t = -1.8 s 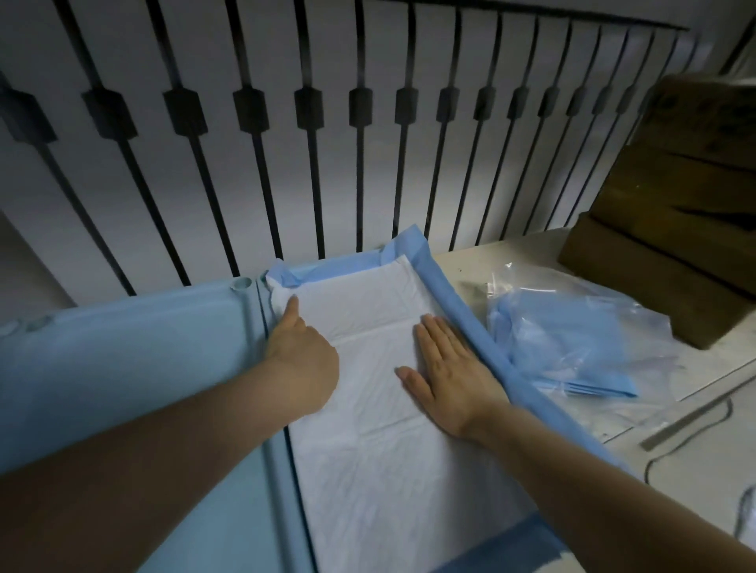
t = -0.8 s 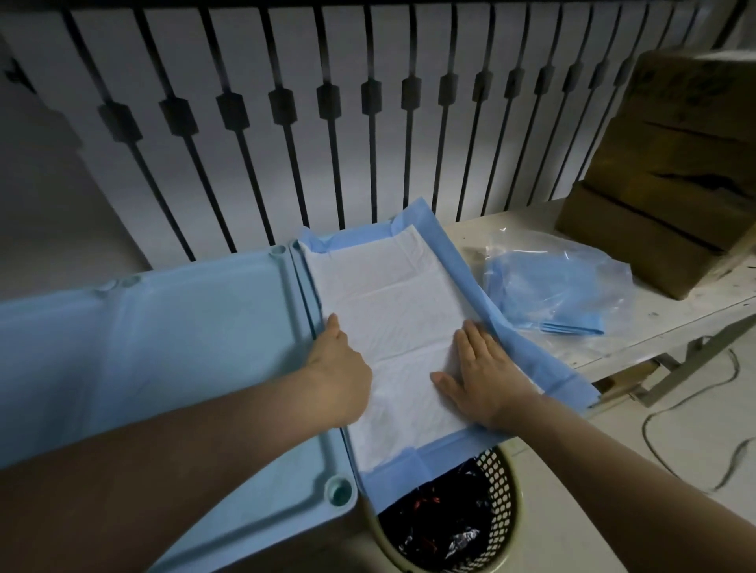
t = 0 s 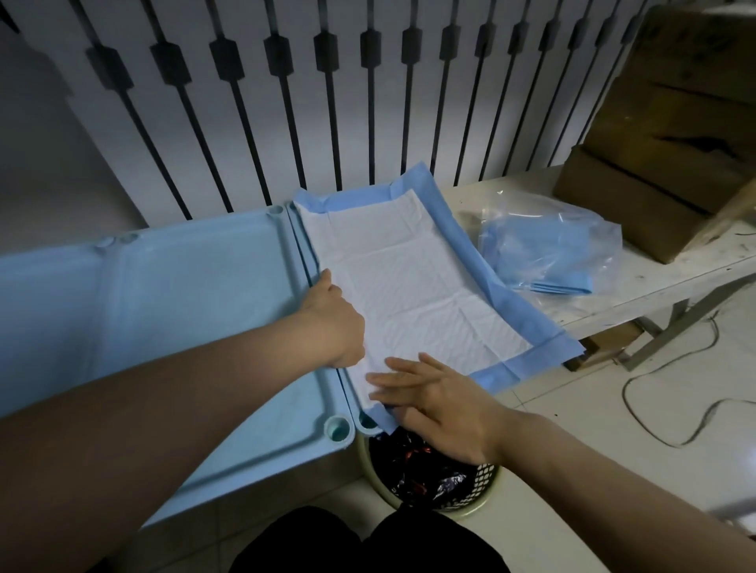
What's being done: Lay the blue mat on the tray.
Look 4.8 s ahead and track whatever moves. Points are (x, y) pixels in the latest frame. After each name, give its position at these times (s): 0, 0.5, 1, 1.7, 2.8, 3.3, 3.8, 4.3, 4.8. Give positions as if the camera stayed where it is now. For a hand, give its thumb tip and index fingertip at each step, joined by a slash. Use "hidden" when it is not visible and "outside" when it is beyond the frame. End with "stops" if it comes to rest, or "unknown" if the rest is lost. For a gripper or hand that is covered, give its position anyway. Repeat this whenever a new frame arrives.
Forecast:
white pad with blue border: (402, 289) (409, 295) (407, 293) (400, 295) (401, 303) (402, 313) (400, 312) (396, 297) (419, 327)
left hand: (352, 341)/(334, 328) (379, 381)/(364, 383) (371, 384)/(356, 381) (410, 359)/(362, 277) (383, 286)/(364, 243) (390, 291)/(363, 246) (391, 291)/(364, 248) (390, 288)/(362, 247) (393, 318)/(377, 291)
right hand: (392, 407)/(366, 392) (403, 395)/(384, 402) (483, 343)/(490, 365) (473, 346)/(491, 344) (378, 273)/(387, 246) (375, 241)/(397, 214) (378, 224)/(392, 200) (398, 287)/(410, 255) (467, 269)/(479, 240)

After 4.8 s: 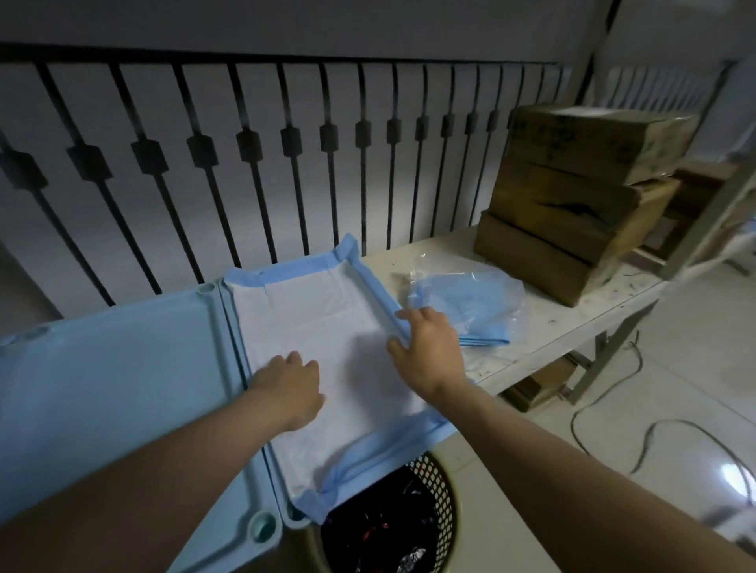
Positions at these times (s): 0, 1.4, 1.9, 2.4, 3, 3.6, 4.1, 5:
clear plastic bag of blue pads: (467, 305) (349, 270) (115, 418) (7, 486) outside outside outside (443, 298)
white pad with blue back and border: hidden hidden hidden hidden (71, 441) (69, 498) (96, 470) (96, 470)
left hand: (326, 389)/(312, 362) (259, 316)/(297, 353) (40, 453)/(87, 425) outside outside outside outside (218, 377)/(234, 372)
right hand: (391, 334)/(400, 305) (406, 171)/(390, 168) (247, 367)/(195, 371) (97, 450)/(60, 451) (44, 468)/(35, 470) (71, 486)/(56, 489) (94, 466)/(205, 403) (416, 346)/(427, 337)

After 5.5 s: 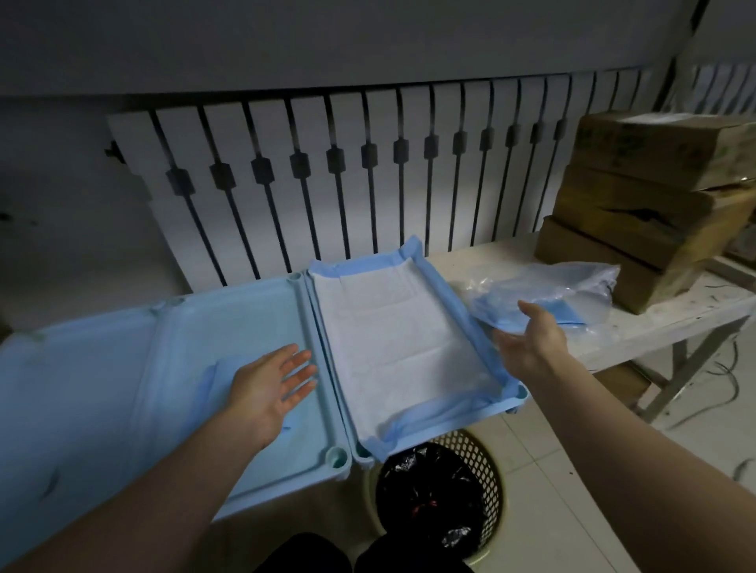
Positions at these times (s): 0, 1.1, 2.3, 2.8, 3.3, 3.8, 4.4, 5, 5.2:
white pad with blue back and border: (224, 390) (240, 401) (164, 384) (130, 468) (132, 428) (169, 416) (184, 424) (222, 384) (206, 387)
left hand: (293, 352)/(301, 352) (231, 433)/(202, 416) (95, 328)/(119, 325) (26, 311)/(107, 343) (99, 469)/(96, 454) (77, 267)/(103, 267) (134, 253)/(187, 255) (22, 190)/(79, 206) outside/(46, 195)
right hand: (514, 302)/(514, 313) (264, 418)/(295, 393) (195, 301)/(254, 258) (156, 346)/(144, 356) (247, 226)/(240, 246) (177, 212)/(190, 181) (180, 247)/(194, 300) (274, 171)/(292, 219) (232, 265)/(253, 260)

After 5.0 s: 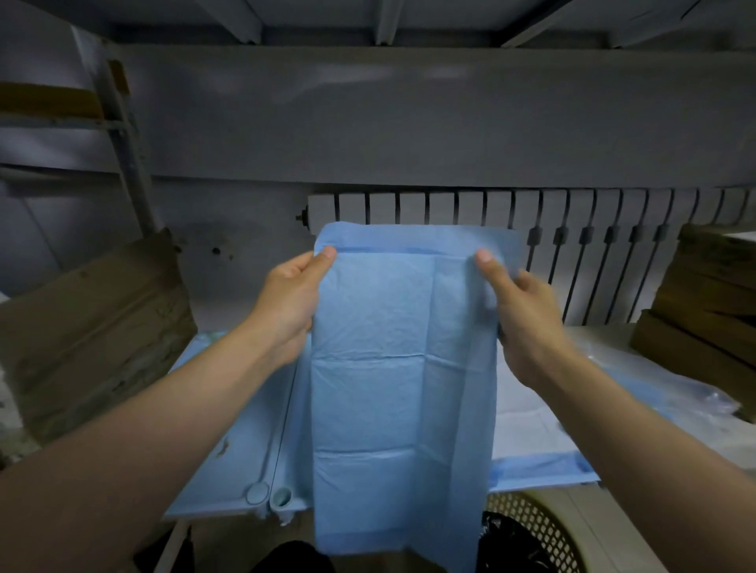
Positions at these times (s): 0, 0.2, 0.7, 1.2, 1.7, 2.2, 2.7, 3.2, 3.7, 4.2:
white pad with blue back and border: (408, 384) (396, 384) (359, 400) (368, 414) (373, 415) (353, 406) (322, 415) (270, 382) (276, 443) (268, 439)
left hand: (336, 250)/(353, 261) (326, 244)/(342, 253) (295, 268)/(315, 273) (298, 280)/(288, 266) (416, 333)/(396, 286) (347, 297)/(374, 310) (217, 293)/(217, 308) (164, 272)/(164, 299) (281, 328)/(255, 270) (300, 320)/(288, 321)
right hand: (474, 256)/(472, 285) (433, 307)/(437, 306) (406, 312)/(404, 312) (385, 301)/(380, 293) (424, 252)/(363, 281) (369, 301)/(372, 310) (434, 299)/(428, 313) (395, 306)/(386, 312) (349, 326)/(349, 340) (349, 320)/(354, 317)

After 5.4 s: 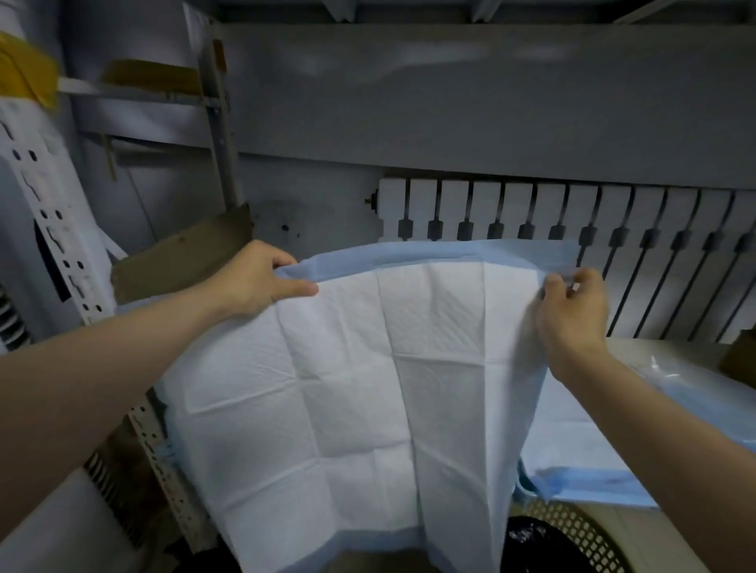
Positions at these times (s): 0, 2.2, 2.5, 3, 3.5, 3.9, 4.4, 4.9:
white pad with blue back and border: (366, 402) (349, 410) (344, 421) (343, 416) (341, 420) (359, 444) (403, 452) (418, 441)
left hand: (317, 288)/(299, 290) (314, 319)/(297, 312) (363, 386)/(361, 362) (364, 447)/(368, 410) (365, 460)/(365, 422) (354, 380)/(347, 335) (407, 370)/(407, 362) (441, 358)/(432, 359)
right hand: (560, 273)/(556, 277) (413, 330)/(450, 317) (423, 382)/(435, 363) (410, 476)/(418, 506) (400, 467)/(404, 484) (446, 372)/(454, 384) (515, 345)/(517, 352) (454, 361)/(463, 317)

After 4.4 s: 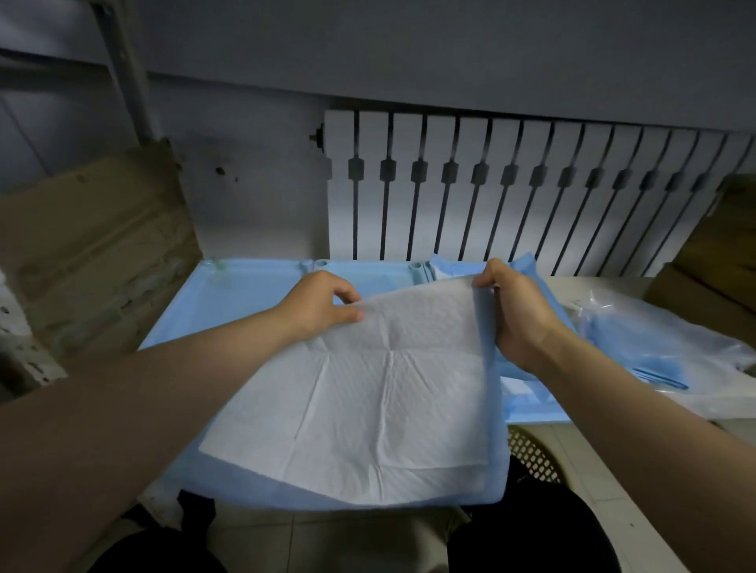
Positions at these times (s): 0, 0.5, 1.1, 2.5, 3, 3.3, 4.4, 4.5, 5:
white pad with blue back and border: (360, 396) (375, 384) (386, 345) (324, 347) (314, 369) (319, 384) stops
left hand: (361, 315)/(360, 307) (395, 300)/(386, 302) (286, 287)/(282, 282) (247, 258)/(213, 217) (212, 279)/(225, 274) (211, 344)/(204, 359) (183, 348)/(171, 383) (187, 323)/(191, 375) (215, 321)/(212, 345)
right hand: (469, 281)/(471, 288) (408, 301)/(417, 257) (419, 235)/(414, 242) (313, 251)/(320, 267) (325, 328)/(285, 301) (316, 348)/(293, 342) (336, 360)/(324, 362) (338, 363)/(325, 364) (310, 331)/(310, 339)

